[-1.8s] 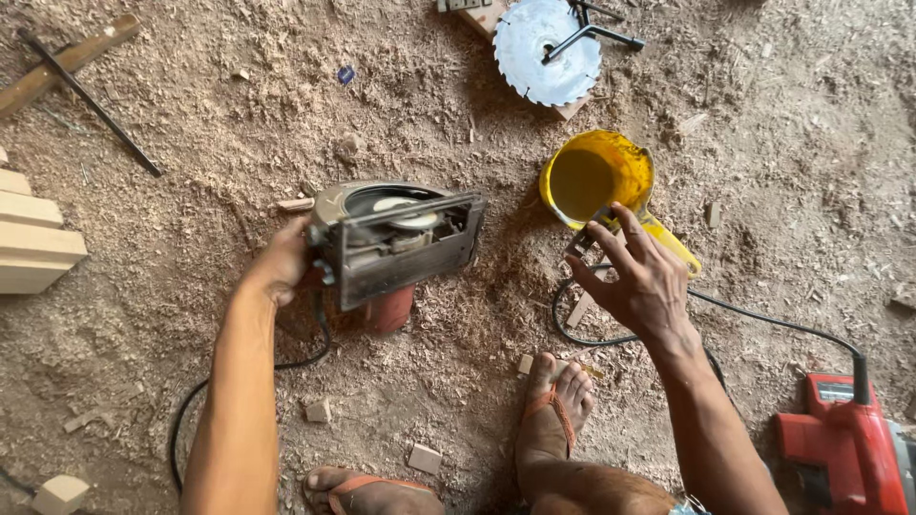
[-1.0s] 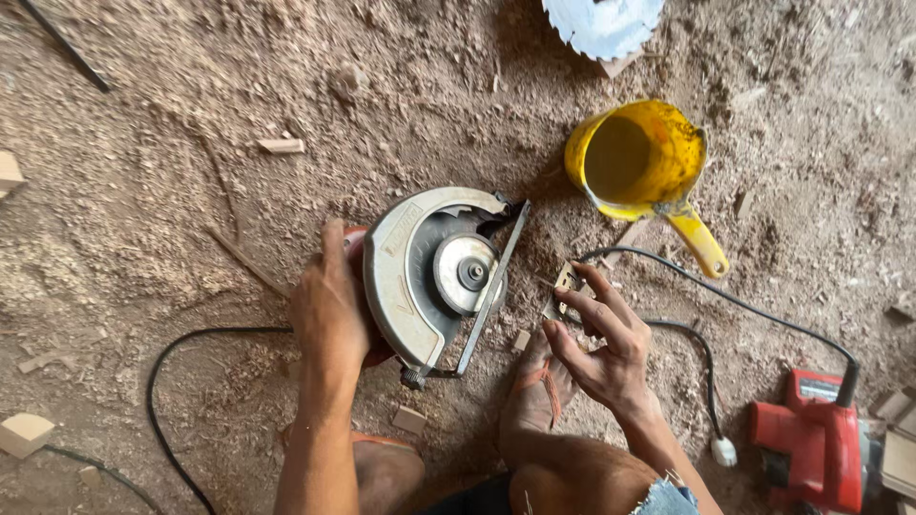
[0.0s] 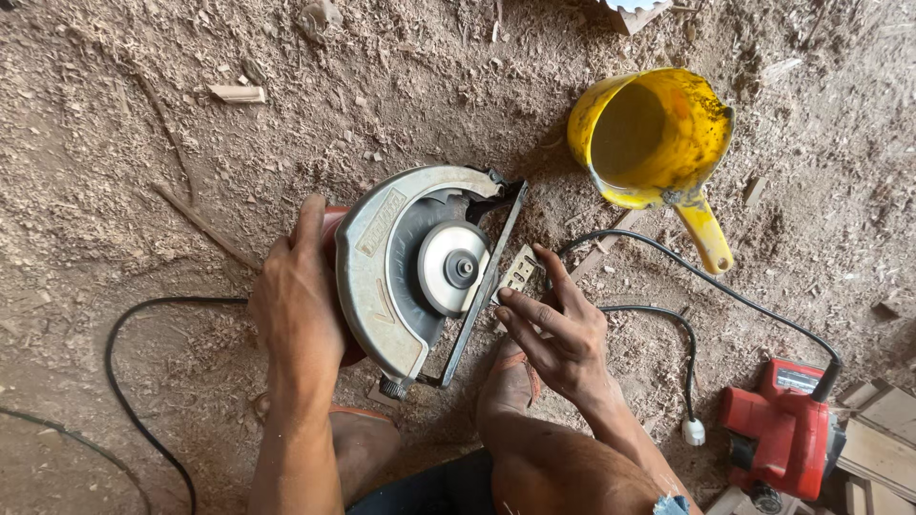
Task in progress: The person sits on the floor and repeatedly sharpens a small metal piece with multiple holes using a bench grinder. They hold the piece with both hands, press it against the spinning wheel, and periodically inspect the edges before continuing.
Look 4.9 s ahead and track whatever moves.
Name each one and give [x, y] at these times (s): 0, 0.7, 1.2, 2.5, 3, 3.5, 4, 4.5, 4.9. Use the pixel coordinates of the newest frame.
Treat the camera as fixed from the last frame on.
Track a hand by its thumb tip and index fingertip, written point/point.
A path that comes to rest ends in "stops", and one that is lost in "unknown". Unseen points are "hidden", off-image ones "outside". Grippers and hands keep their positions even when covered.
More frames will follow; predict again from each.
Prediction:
small metal planer blade with holes: [518, 273] [518, 275] [517, 277] [515, 280] [513, 283] [509, 283] [506, 285] stops
right hand: [498, 318]/[503, 292] [497, 318]/[502, 292] [499, 319]/[503, 295] [495, 328]/[500, 300] [493, 329]/[496, 303] [493, 329]/[492, 304] [489, 330]/[490, 305] stops

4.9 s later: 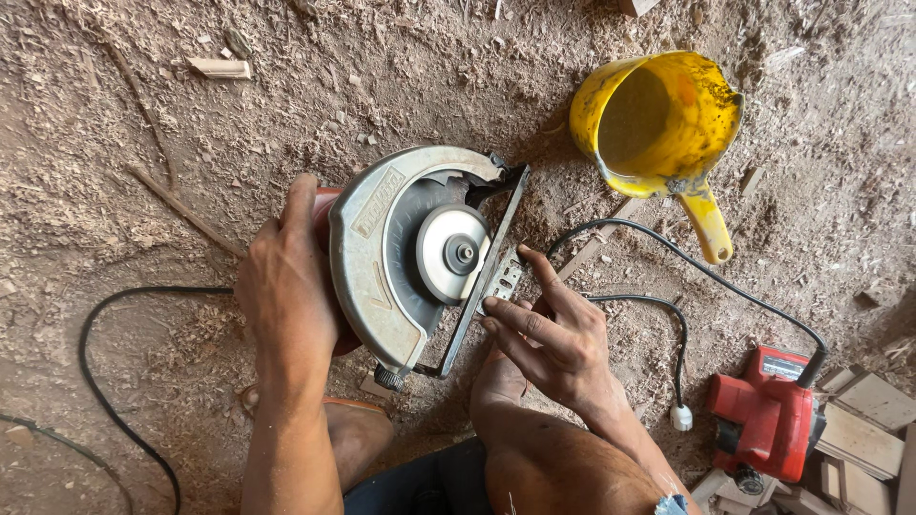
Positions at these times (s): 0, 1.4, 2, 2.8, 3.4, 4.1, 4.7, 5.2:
small metal planer blade with holes: [504, 279] [502, 289] [498, 294] [495, 301] [493, 307] [492, 318] [537, 268] [520, 253]
right hand: [486, 326]/[488, 300] [484, 335]/[486, 314] [485, 342]/[484, 320] [483, 346]/[481, 326] [478, 353]/[477, 330] [474, 364]/[473, 341] [515, 310]/[528, 286] [499, 292]/[507, 269]

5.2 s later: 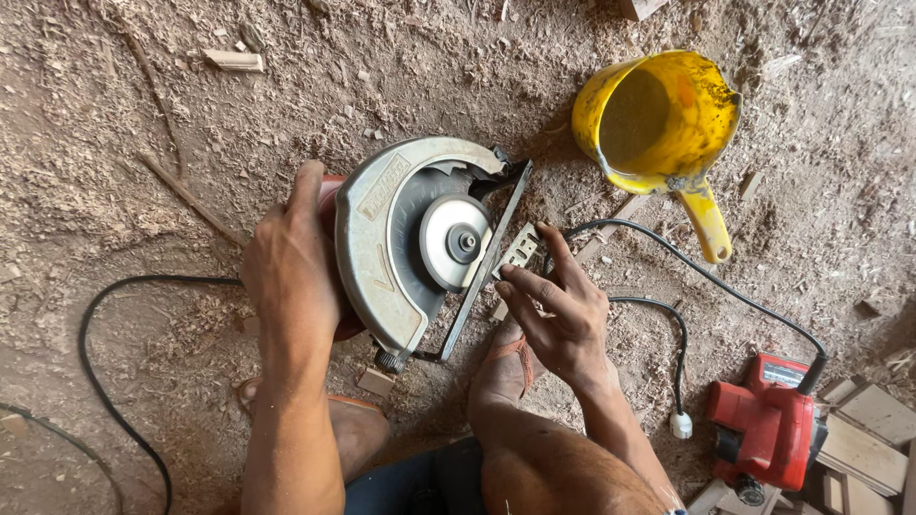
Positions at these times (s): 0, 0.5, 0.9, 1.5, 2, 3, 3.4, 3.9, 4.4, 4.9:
small metal planer blade with holes: [518, 252] [517, 251] [516, 252] [516, 258] [516, 263] [508, 267] [507, 271] [504, 276] [505, 283] [503, 287]
left hand: [310, 202]/[316, 174] [306, 207]/[312, 163] [307, 206]/[312, 163] [311, 202]/[320, 169] [312, 202]/[323, 167] [321, 200]/[322, 159] [315, 201]/[322, 159] [314, 194]/[324, 161] [313, 196]/[324, 160] [315, 199]/[320, 151]
right hand: [497, 291]/[506, 268] [496, 292]/[506, 268] [497, 293]/[503, 269] [496, 299]/[503, 275] [496, 306]/[502, 282] [491, 313]/[497, 288] [490, 316]/[492, 290] [487, 322]/[488, 298] [484, 325]/[487, 302] [482, 328]/[485, 306]

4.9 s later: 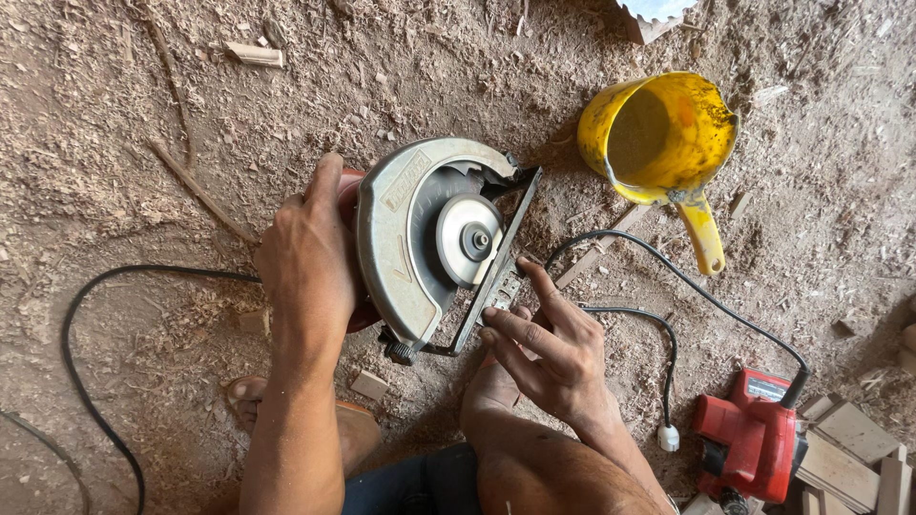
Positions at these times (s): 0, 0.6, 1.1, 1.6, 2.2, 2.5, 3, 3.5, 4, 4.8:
red and silver circular saw with grinding wheel: [431, 245] [430, 241] [431, 237] [436, 223] [405, 127] [394, 114] [425, 168] stops
small metal planer blade with holes: [504, 292] [501, 296] [498, 300] [496, 303] [633, 303] [680, 334] [699, 331] [688, 326] [685, 330] [673, 345]
left hand: [320, 202]/[327, 156] [317, 197]/[327, 152] [317, 195]/[320, 149] [320, 179]/[331, 150] [304, 83]/[303, 82] [276, 69]/[285, 75] [555, 339]/[559, 336] [660, 378]/[665, 343] [665, 357]/[690, 346] [667, 402]/[717, 402]
right hand: [483, 332]/[486, 311] [482, 339]/[483, 315] [478, 345]/[481, 319] [477, 349]/[477, 327] [684, 338]/[654, 308] [735, 348]/[696, 326] [749, 331]/[736, 330] [745, 321]/[713, 314] [717, 347]/[677, 307] [677, 385]/[664, 322]

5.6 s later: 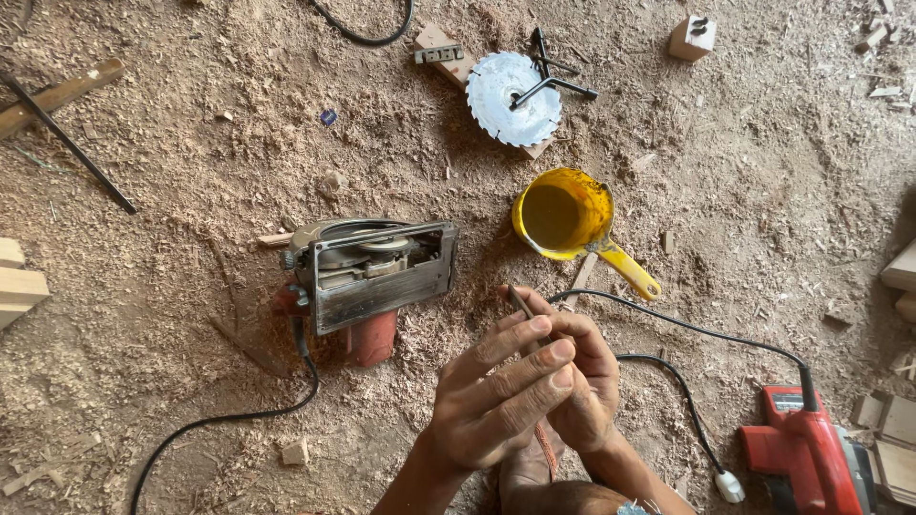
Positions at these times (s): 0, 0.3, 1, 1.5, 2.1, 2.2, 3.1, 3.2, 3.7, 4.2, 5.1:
small metal planer blade with holes: [532, 315] [532, 318] [534, 340] [538, 344] [529, 339] [524, 339] [527, 338] [525, 339] [511, 362] [500, 379] [489, 365]
left hand: [561, 394]/[566, 375] [563, 398]/[569, 380] [551, 367]/[532, 315] [551, 370]/[519, 308] [519, 348]/[509, 312] [496, 335]/[505, 319] [513, 366]/[520, 359] [509, 360]/[520, 357] [511, 352]/[512, 353] [507, 340]/[505, 350] [483, 310]/[484, 340]
right hand: [568, 365]/[547, 322] [567, 369]/[545, 325] [564, 383]/[546, 337] [567, 385]/[547, 340] [543, 398]/[540, 344] [523, 394]/[538, 339] [548, 332]/[539, 344] [547, 329]/[542, 344] [530, 357]/[524, 370] [516, 365]/[514, 377] [504, 344]/[497, 355]

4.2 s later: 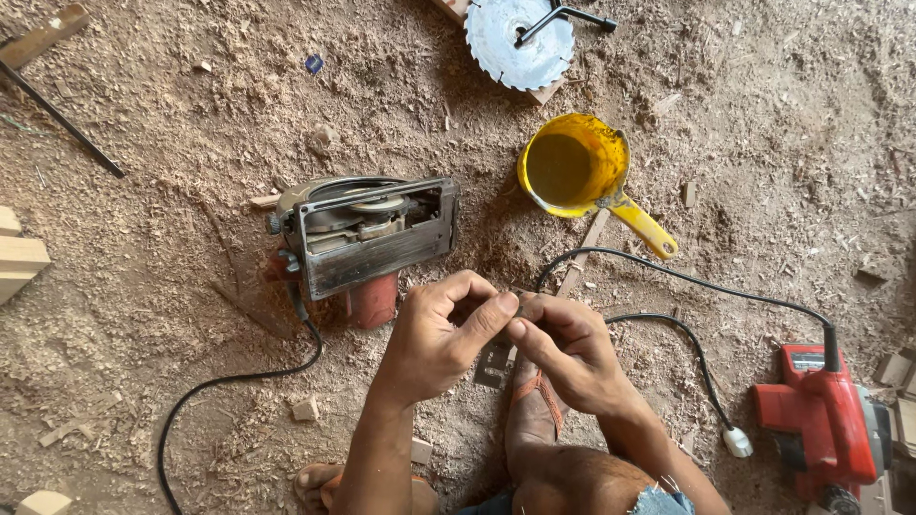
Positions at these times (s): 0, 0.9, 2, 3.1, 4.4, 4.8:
small metal planer blade with holes: [501, 343] [490, 325] [541, 266] [537, 262] [516, 259] [472, 253]
left hand: [509, 304]/[507, 312] [485, 270]/[486, 301] [553, 303]/[537, 288] [552, 304]/[534, 284] [505, 283]/[500, 272] [438, 245]/[442, 229]
right hand: [518, 327]/[516, 339] [508, 303]/[500, 314] [560, 251]/[538, 263] [541, 275]/[516, 261] [533, 266]/[504, 250] [500, 305]/[490, 283]

